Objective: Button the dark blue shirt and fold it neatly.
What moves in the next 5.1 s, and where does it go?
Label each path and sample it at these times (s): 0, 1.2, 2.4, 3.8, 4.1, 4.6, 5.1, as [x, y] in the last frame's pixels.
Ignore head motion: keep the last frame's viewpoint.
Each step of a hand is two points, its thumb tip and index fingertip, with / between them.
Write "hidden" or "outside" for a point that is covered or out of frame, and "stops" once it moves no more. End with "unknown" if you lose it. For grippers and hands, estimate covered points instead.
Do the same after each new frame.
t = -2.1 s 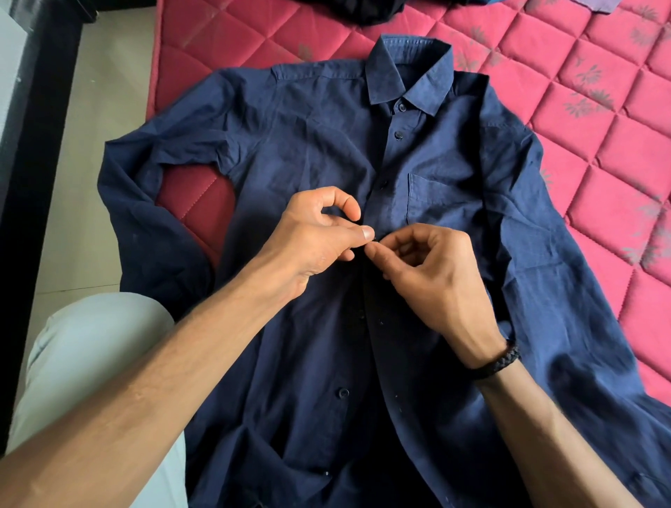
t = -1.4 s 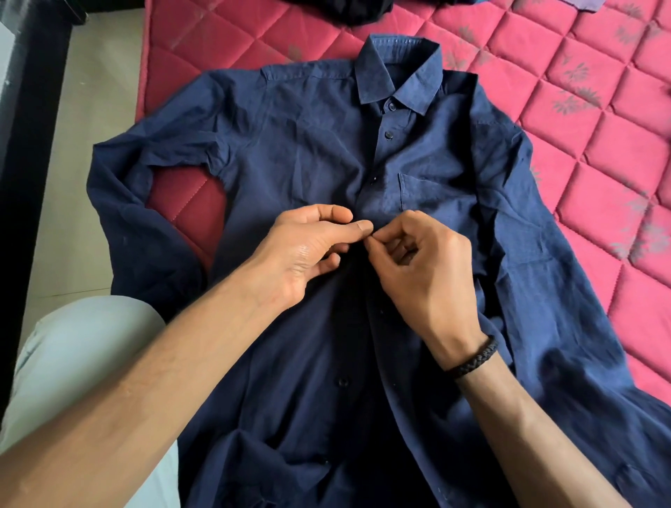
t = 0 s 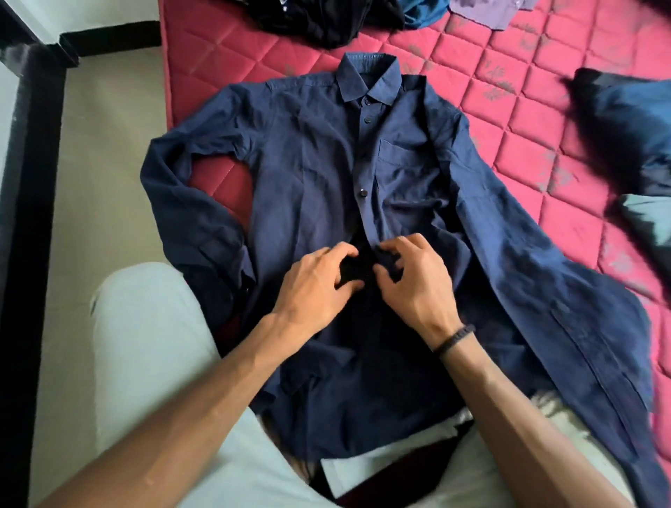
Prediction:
dark blue button-up shirt: [362, 241] [377, 230] [360, 238] stops
left hand: [363, 282]/[356, 251] [374, 258]/[377, 255] [366, 261]/[364, 255] [365, 255]/[359, 252] [363, 255]/[357, 250] [361, 253]/[340, 249] [369, 250]/[350, 248]
right hand: [375, 269]/[382, 250] [397, 262]/[396, 262] [378, 256]/[379, 257] [369, 266]/[372, 262] [369, 263]/[374, 261] [376, 256]/[376, 259] [369, 263]/[375, 265]

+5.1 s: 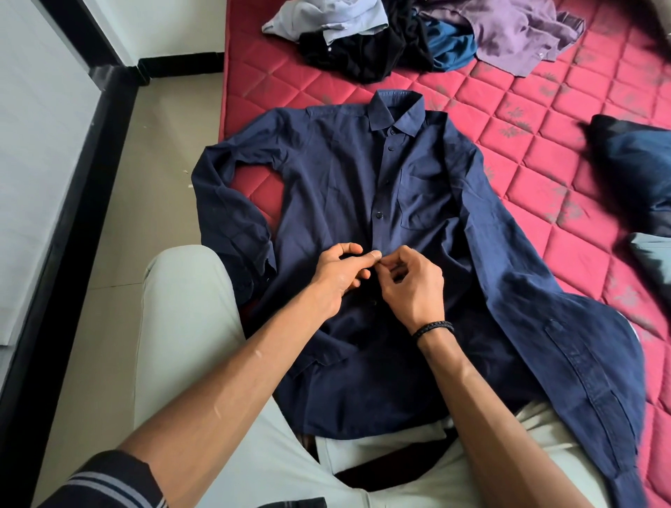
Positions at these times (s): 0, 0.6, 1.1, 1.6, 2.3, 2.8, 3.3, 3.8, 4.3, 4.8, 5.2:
left hand: [379, 255]/[363, 252] [375, 256]/[362, 252] [373, 262]/[361, 252] [371, 261]/[365, 260] [374, 311]/[374, 308] [381, 308]/[383, 302] [389, 310]/[389, 304] [384, 307]/[383, 302] [391, 298]/[386, 302] [384, 297]/[379, 294] [379, 299]/[372, 273]
right hand: [378, 266]/[382, 268] [383, 260]/[383, 264] [378, 264]/[389, 273] [396, 252]/[396, 259] [398, 295]/[405, 302] [392, 307]/[397, 312] [396, 306]/[393, 315] [397, 312]/[391, 312] [383, 312]/[392, 314] [378, 319]/[390, 319] [386, 310]/[393, 308]

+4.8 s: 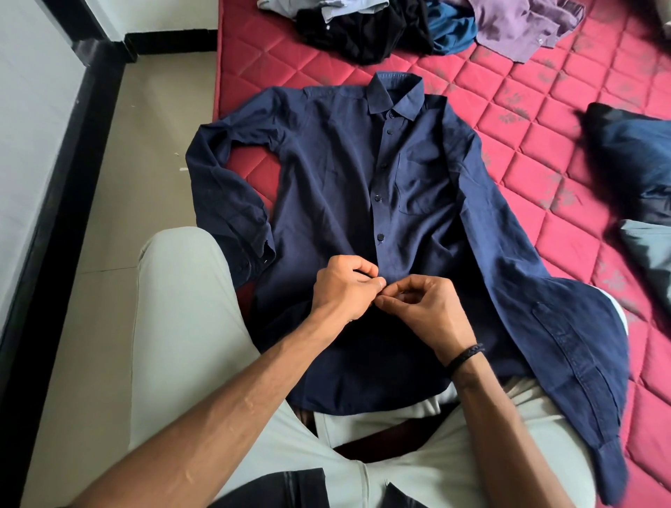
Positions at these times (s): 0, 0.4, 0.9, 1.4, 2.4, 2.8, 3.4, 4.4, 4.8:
left hand: [383, 279]/[378, 276] [377, 281]/[371, 256] [389, 265]/[379, 220] [356, 271]/[360, 258] [388, 287]/[385, 280] [388, 289]/[387, 287] [396, 314]/[397, 309] stops
right hand: [377, 300]/[388, 300] [385, 291]/[392, 289] [400, 269]/[399, 269] [408, 288]/[414, 278] [421, 287]/[432, 289] [426, 304]/[429, 298] [426, 318]/[421, 322] [409, 320]/[420, 303] [412, 316]/[420, 302]

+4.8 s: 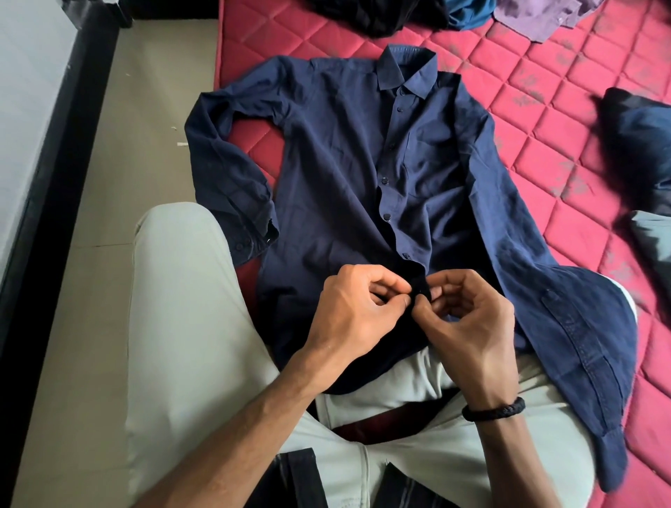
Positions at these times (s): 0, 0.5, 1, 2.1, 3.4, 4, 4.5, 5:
left hand: [405, 295]/[407, 288] [400, 294]/[400, 288] [415, 288]/[406, 290] [405, 280]/[396, 282] [396, 277]/[392, 279] [372, 342]/[362, 317] [322, 274]/[333, 264] [374, 309]/[368, 302]
right hand: [418, 299]/[428, 285] [418, 298]/[421, 291] [404, 301]/[422, 291] [407, 298]/[424, 287] [411, 296]/[425, 284] [400, 354]/[422, 333] [483, 274]/[484, 266] [461, 337]/[449, 310]

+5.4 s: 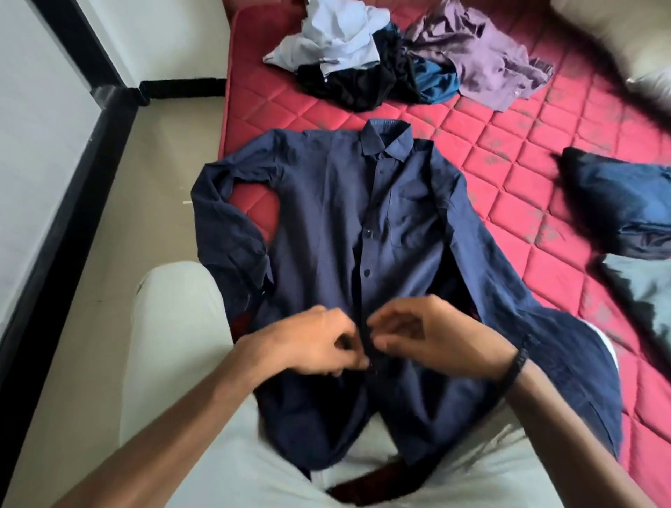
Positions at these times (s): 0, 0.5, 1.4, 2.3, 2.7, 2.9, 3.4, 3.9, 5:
dark blue button-up shirt: [367, 272] [366, 270] [377, 134] outside outside outside [617, 42] [435, 202] [381, 211]
left hand: [363, 347]/[358, 348] [330, 136]/[325, 122] outside unknown
right hand: [379, 335]/[373, 320] [404, 152]/[431, 135] outside unknown

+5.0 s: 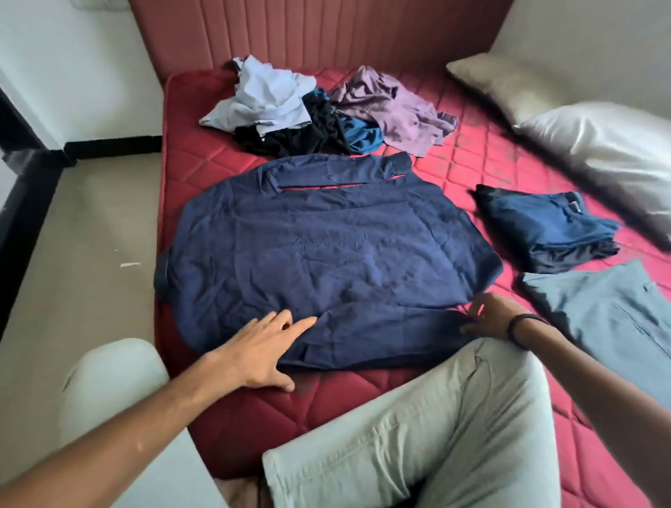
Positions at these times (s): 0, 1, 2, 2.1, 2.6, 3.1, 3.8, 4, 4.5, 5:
dark blue button-up shirt: [330, 257] [334, 257] [333, 260] [334, 257] [342, 262] [330, 274] stops
left hand: [296, 377]/[313, 313] [243, 351]/[276, 335] [237, 345]/[266, 344] [238, 346]/[266, 344] [234, 371]/[251, 363] [301, 284]/[284, 264] [253, 218]/[240, 197] [252, 205]/[231, 189] [286, 259]/[272, 234] [245, 408]/[256, 348]
right hand: [460, 331]/[471, 321] [490, 308]/[498, 283] [496, 260]/[509, 265] [488, 268]/[503, 273] [509, 307]/[518, 299] [394, 278]/[400, 254] [350, 210]/[357, 192] [354, 197]/[368, 184] [415, 275]/[421, 244] [502, 348]/[487, 321]

